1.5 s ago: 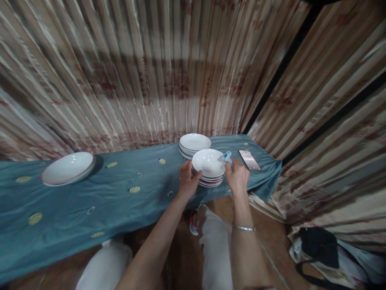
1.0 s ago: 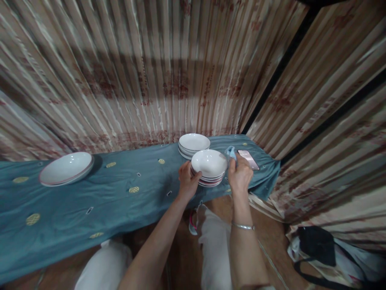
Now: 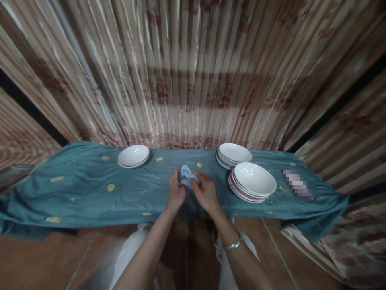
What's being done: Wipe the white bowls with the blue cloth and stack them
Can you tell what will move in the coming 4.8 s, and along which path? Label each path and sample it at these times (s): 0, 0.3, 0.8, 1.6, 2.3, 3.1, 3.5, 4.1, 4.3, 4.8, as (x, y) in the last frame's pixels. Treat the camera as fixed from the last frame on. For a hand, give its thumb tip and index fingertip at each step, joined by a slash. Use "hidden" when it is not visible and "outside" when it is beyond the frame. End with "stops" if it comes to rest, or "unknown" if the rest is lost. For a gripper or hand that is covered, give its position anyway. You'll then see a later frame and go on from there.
blue cloth: (188, 176) (172, 182) (152, 165) (150, 164) (176, 182) (180, 184) (172, 191) (186, 186) (181, 192) (180, 179)
white bowl with red rim and red markings: (133, 164) (133, 164) (133, 164) (129, 165) (151, 173) (175, 183) (182, 183) (181, 185) (182, 184) (189, 185)
left hand: (183, 184)/(179, 168) (156, 178)/(147, 168) (137, 173)/(126, 166) (137, 172)/(128, 167) (144, 178)/(147, 175) (166, 181)/(166, 178) (168, 179)/(172, 175) (173, 180)/(174, 176) (172, 179)/(174, 175) (178, 182)/(179, 176)
right hand: (192, 178)/(188, 172) (174, 180)/(172, 176) (148, 157)/(153, 156) (147, 153)/(149, 153) (174, 169)/(174, 174) (182, 191)/(177, 187) (171, 194)/(164, 185) (187, 191)/(182, 188) (181, 199)/(177, 201) (179, 191)/(177, 176)

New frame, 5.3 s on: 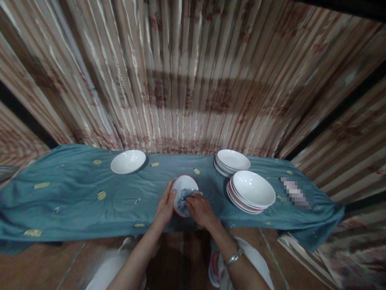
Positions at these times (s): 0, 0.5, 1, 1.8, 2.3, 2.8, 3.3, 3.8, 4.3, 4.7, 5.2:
blue cloth: (185, 199) (177, 195) (185, 192) (179, 179) (199, 180) (202, 180) (191, 183) (195, 182) (193, 196) (184, 211) (196, 188)
white bowl with red rim and red markings: (185, 194) (187, 191) (187, 191) (191, 196) (195, 196) (197, 197) (191, 204) (188, 198) (181, 183) (177, 180) (181, 184)
left hand: (175, 189)/(174, 182) (176, 188)/(178, 181) (177, 188)/(177, 181) (183, 189)/(184, 183) (190, 190)/(188, 181) (193, 194)/(184, 181) (187, 194)/(186, 200) (181, 194)/(182, 193) (174, 184)/(172, 183) (174, 183)/(170, 182) (174, 186)/(173, 187)
right hand: (186, 202)/(184, 204) (177, 200)/(171, 188) (188, 202)/(181, 195) (185, 185)/(177, 178) (202, 180)/(201, 178) (204, 181)/(203, 180) (196, 184)/(191, 180) (198, 182)/(198, 184) (194, 187)/(194, 196) (182, 195)/(187, 209) (199, 180)/(198, 187)

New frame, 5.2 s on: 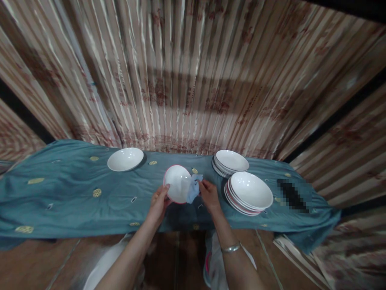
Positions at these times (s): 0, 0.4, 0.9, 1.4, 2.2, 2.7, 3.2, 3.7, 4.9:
blue cloth: (194, 188) (186, 187) (173, 195) (185, 194) (177, 184) (176, 200) (187, 188) (174, 200) (177, 188)
white bowl with red rim and red markings: (178, 184) (182, 189) (182, 188) (179, 190) (186, 194) (182, 190) (184, 193) (183, 192) (186, 191)
right hand: (196, 181)/(196, 187) (189, 181)/(187, 175) (173, 197)/(168, 189) (188, 198)/(181, 196) (178, 189)/(173, 180) (176, 207)/(172, 204) (188, 193)/(182, 187) (175, 204)/(169, 198) (177, 189)/(172, 182)

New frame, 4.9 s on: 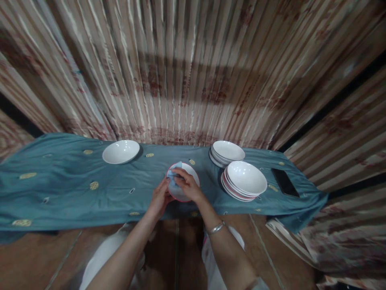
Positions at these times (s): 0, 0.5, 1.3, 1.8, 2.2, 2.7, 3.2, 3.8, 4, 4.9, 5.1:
blue cloth: (174, 178) (172, 191) (179, 182) (180, 184) (194, 170) (207, 180) (198, 162) (170, 173) (169, 172) (179, 167) (171, 172)
white bowl with red rim and red markings: (183, 181) (179, 180) (176, 178) (179, 175) (185, 175) (187, 179) (179, 178) (176, 179) (175, 180) stops
left hand: (171, 179)/(172, 175) (168, 178)/(169, 176) (173, 179)/(167, 171) (180, 188)/(174, 173) (178, 182)/(172, 170) (167, 177)/(170, 177) stops
right hand: (174, 179)/(169, 172) (170, 193)/(167, 190) (183, 175)/(182, 173) (175, 179)/(174, 175) (190, 171)/(188, 174) (203, 168)/(202, 170) (200, 164)/(197, 161) (170, 182)/(166, 170) (172, 178)/(170, 166) (180, 179)/(176, 166) (171, 186)/(164, 173)

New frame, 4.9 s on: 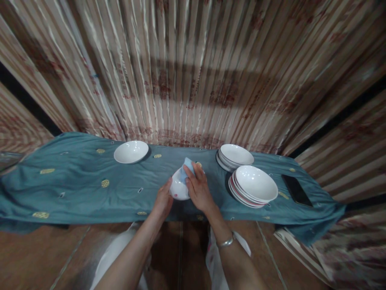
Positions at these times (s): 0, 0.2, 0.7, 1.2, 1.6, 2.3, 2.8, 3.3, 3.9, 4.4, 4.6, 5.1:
blue cloth: (187, 168) (180, 173) (187, 169) (194, 170) (198, 168) (184, 170) (189, 168) (193, 177) (199, 169) (199, 165) (193, 165) (184, 170)
left hand: (173, 177)/(179, 177) (172, 179)/(176, 178) (173, 176)/(178, 176) (170, 177)/(175, 176) (176, 179)/(178, 178) (178, 181)/(178, 181) (174, 182)/(175, 181) (168, 177)/(171, 179) (171, 178)/(174, 177) (175, 182)/(174, 182) stops
right hand: (188, 180)/(184, 167) (179, 187)/(172, 174) (190, 176)/(186, 165) (196, 175)/(195, 165) (201, 171)/(198, 163) (187, 181)/(182, 168) (193, 174)/(189, 164) (192, 175)/(190, 168) (200, 168)/(197, 167) (199, 166)/(196, 169) (198, 167)/(193, 165) (189, 177)/(184, 168)

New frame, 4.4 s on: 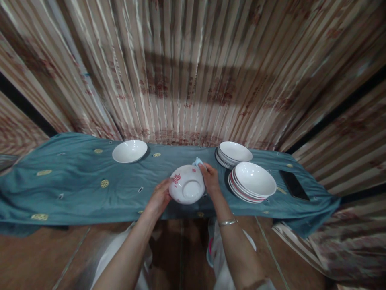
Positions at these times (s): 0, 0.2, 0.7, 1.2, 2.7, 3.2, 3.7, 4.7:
blue cloth: (198, 163) (193, 163) (184, 168) (191, 165) (168, 173) (177, 162) (187, 160) (175, 186)
white bowl with red rim and red markings: (186, 184) (185, 184) (184, 185) (180, 179) (175, 171) (175, 178) (176, 176) (166, 170)
left hand: (176, 180)/(175, 181) (178, 181)/(174, 182) (178, 180)/(176, 180) (170, 176)/(173, 175) (158, 171)/(165, 171) (165, 171)/(170, 171) (166, 172)/(170, 174) (150, 170)/(158, 162)
right hand: (199, 164)/(195, 166) (197, 164)/(192, 163) (189, 175)/(183, 166) (193, 173)/(190, 163) (165, 190)/(160, 178) (179, 172)/(176, 159) (189, 164)/(186, 159) (173, 181)/(169, 178)

